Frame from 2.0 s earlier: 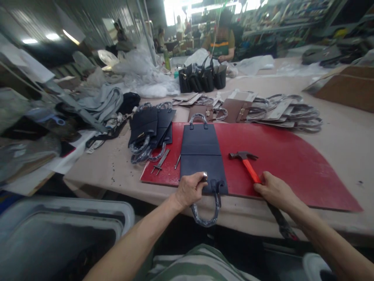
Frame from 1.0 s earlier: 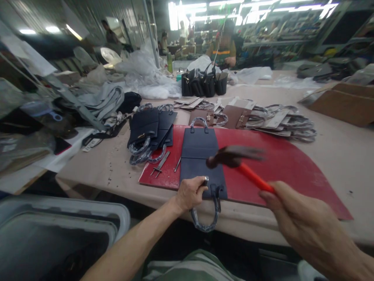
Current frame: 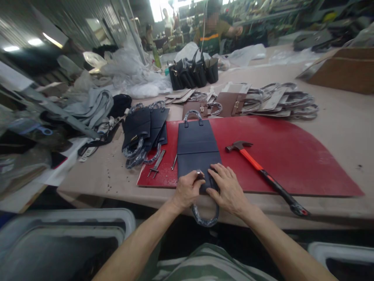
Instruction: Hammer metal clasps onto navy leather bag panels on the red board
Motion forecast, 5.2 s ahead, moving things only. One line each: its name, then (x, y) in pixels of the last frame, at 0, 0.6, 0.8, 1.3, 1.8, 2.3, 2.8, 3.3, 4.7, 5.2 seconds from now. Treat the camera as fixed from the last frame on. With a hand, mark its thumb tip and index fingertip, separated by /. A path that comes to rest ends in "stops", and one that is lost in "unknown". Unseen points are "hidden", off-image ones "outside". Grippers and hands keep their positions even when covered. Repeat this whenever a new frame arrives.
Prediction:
orange-handled claw hammer: (263, 173) (263, 173) (263, 173) (263, 173) (263, 173) (263, 173) (263, 173) (263, 173) (263, 184) (250, 190)
flat steel punch: (200, 175) (168, 156) (167, 153) (165, 159) stops
thin round steel punch: (174, 162) (174, 162) (174, 162) (171, 159) (191, 168) (194, 172) (194, 173) (197, 175) (202, 177) (202, 177)
left hand: (202, 178)/(203, 177) (165, 162)/(164, 161) (170, 159)/(169, 161) (169, 167)/(169, 168) (195, 168)/(193, 165) (196, 174)/(199, 177) (197, 175)/(199, 177) (198, 177)/(203, 180) (200, 180)/(204, 181) (201, 179)/(204, 180)
right hand: (209, 188)/(208, 172) (210, 186)/(208, 171) (210, 186)/(208, 171) (209, 187)/(208, 171) (209, 188)/(208, 172) (209, 188)/(208, 172) (208, 188)/(207, 172) (212, 185)/(211, 170) (248, 186)/(254, 195) (250, 186)/(257, 198)

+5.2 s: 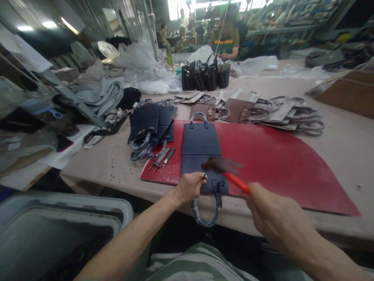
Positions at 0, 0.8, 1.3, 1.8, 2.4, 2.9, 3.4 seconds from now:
orange-handled claw hammer: (254, 195) (259, 185) stops
navy leather bag panel: (202, 156) (202, 156) (202, 156) (202, 156) (206, 165) (210, 181) (214, 178)
thin round steel punch: (205, 178) (204, 177) (178, 158) (171, 161) stops
left hand: (203, 180)/(207, 181) (204, 177)/(206, 179) (178, 161)/(175, 164) (167, 164)/(167, 166) (190, 187)/(189, 194) (197, 176)/(197, 174) (194, 170)/(193, 166)
right hand: (256, 191)/(261, 204) (218, 186)/(217, 175) (217, 187)/(213, 176) (217, 187)/(214, 176) (224, 204)/(223, 192) unknown

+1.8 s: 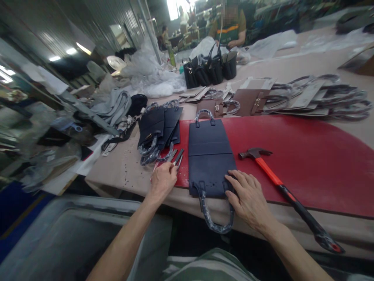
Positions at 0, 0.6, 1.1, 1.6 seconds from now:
navy leather bag panel: (211, 155) (215, 165) (219, 183) (223, 180)
left hand: (175, 166)/(175, 169) (198, 189)/(199, 197) (203, 179)/(204, 176) (199, 172)/(199, 168)
right hand: (228, 188)/(225, 176) (238, 208)/(236, 194) unknown

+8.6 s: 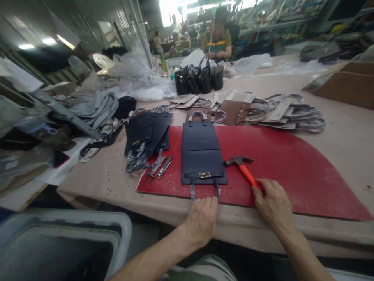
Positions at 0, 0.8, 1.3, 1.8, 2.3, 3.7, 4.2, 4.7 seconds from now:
orange-handled claw hammer: (260, 194) (271, 192) stops
navy leather bag panel with gold clasp: (202, 152) (201, 152) (208, 159) stops
two-pronged metal punch: (157, 166) (157, 166) (157, 166) (157, 166) (157, 164) (177, 165) (179, 171) (179, 172)
left hand: (214, 212)/(216, 205) (210, 217)/(215, 216) (222, 234)/(226, 233) (173, 189)/(176, 187) (154, 170)/(152, 171) (185, 171)/(187, 169) (186, 176)/(189, 173) (186, 178)/(190, 174)
right hand: (255, 185)/(255, 182) (265, 187)/(267, 183) (240, 209)/(241, 205) (236, 207)/(229, 209) (221, 209)/(219, 202) (201, 191)/(197, 197) (199, 195)/(197, 202) (198, 194)/(197, 202)

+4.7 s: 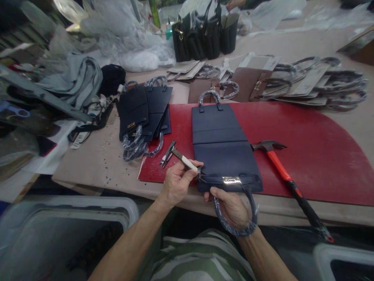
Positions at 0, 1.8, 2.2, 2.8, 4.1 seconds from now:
two-pronged metal punch: (186, 162) (194, 162) (198, 158) (200, 170) (203, 169)
left hand: (196, 169)/(200, 164) (200, 172)/(205, 167) (200, 168)/(206, 163) (203, 175)/(206, 173) (204, 175)/(209, 173)
right hand: (211, 187)/(208, 193) (212, 186)/(209, 196) (212, 184)/(207, 188) (216, 204)/(212, 204) (281, 186)/(286, 178)

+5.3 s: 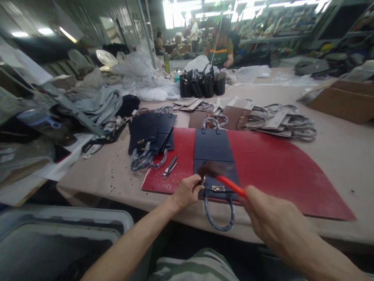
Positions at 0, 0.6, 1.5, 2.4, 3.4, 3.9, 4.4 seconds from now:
orange-handled claw hammer: (254, 201) (279, 195) (281, 203) stops
two-pronged metal punch: (202, 180) (203, 178) (196, 181) (211, 181) (216, 172) (219, 172) (221, 177)
left hand: (200, 186)/(204, 184) (201, 186)/(206, 184) (201, 184)/(202, 182) (222, 188)/(220, 187) (226, 179)/(224, 178) (229, 183)/(228, 181) (227, 186)/(231, 184)
right hand: (255, 195)/(258, 206) (266, 189)/(274, 202) (238, 199)/(240, 197) (234, 207)/(234, 208) (231, 203)/(225, 202) (231, 200)/(228, 196) (231, 199)/(227, 194)

